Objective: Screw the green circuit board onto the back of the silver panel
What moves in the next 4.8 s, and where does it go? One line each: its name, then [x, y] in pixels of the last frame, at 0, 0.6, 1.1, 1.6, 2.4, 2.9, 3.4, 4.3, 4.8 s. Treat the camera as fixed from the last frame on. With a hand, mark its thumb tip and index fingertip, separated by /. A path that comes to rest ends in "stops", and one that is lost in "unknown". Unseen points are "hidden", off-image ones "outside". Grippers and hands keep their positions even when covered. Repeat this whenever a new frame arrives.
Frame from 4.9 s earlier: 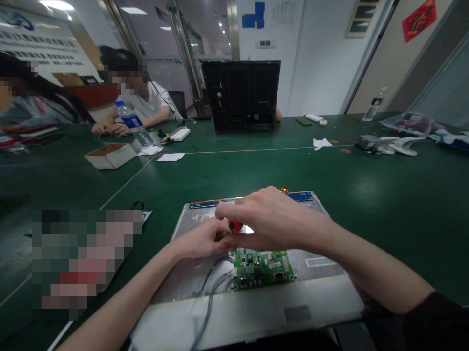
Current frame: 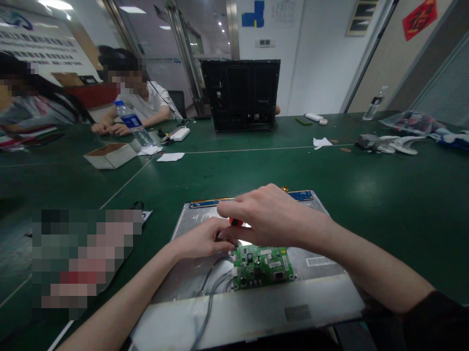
right hand: [226, 229]/[229, 222] [227, 228]/[230, 221] [228, 236]/[227, 222] [229, 230]/[227, 221] [230, 230]/[228, 221] [231, 227]/[223, 213] [233, 229]/[225, 218] [227, 231]/[228, 223] [227, 231]/[227, 221]

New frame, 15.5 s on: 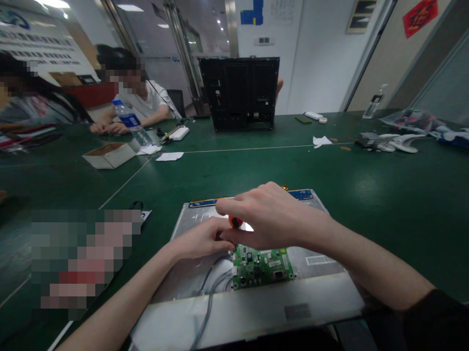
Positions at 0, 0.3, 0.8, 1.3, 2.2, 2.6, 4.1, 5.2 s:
red and black screwdriver: [235, 222] [234, 223] [234, 222] [232, 222] [233, 221] [233, 219] [242, 207] [252, 210]
right hand: [230, 229]/[226, 220] [231, 227]/[223, 218] [233, 226]/[223, 217] [227, 229]/[222, 218] [227, 226]/[222, 217] [229, 226]/[223, 215] [235, 215]/[232, 202] [248, 216]/[241, 204]

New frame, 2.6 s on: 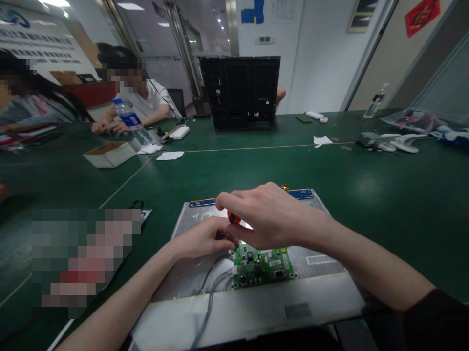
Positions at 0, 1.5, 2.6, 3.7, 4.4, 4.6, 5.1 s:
red and black screwdriver: [234, 218] [242, 207] [253, 210] [240, 235] [234, 255] [234, 259] hidden
left hand: [235, 247]/[234, 247] [236, 228]/[237, 230] [219, 239]/[221, 246] [224, 290]/[235, 292] [226, 289]/[235, 291] [228, 291]/[235, 291] [225, 287]/[232, 293]
right hand: [229, 226]/[224, 214] [235, 215]/[232, 201] [248, 216]/[241, 203] [234, 240]/[229, 231] [233, 258]/[229, 249] [234, 261]/[229, 254] [228, 285]/[222, 276]

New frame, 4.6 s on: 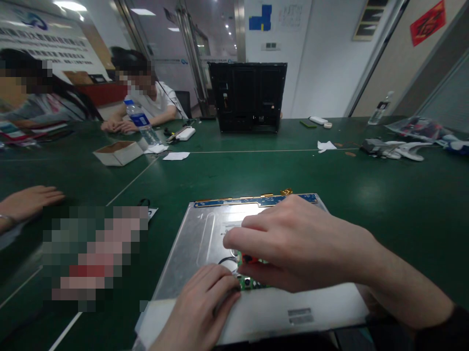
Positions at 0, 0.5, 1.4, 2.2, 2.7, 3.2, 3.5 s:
red and black screwdriver: [247, 259] hidden hidden hidden hidden [236, 252] [235, 254]
left hand: [234, 291]/[241, 292] [233, 287]/[238, 294] [232, 287]/[240, 290] [232, 286]/[242, 287] [231, 287]/[241, 290] [232, 286]/[239, 288] [232, 285]/[240, 279]
right hand: [247, 261]/[243, 255] [241, 284]/[235, 275] [240, 280]/[234, 274] [242, 281]/[236, 275] [241, 278]/[235, 274] [243, 281]/[235, 277] [253, 276]/[233, 281]

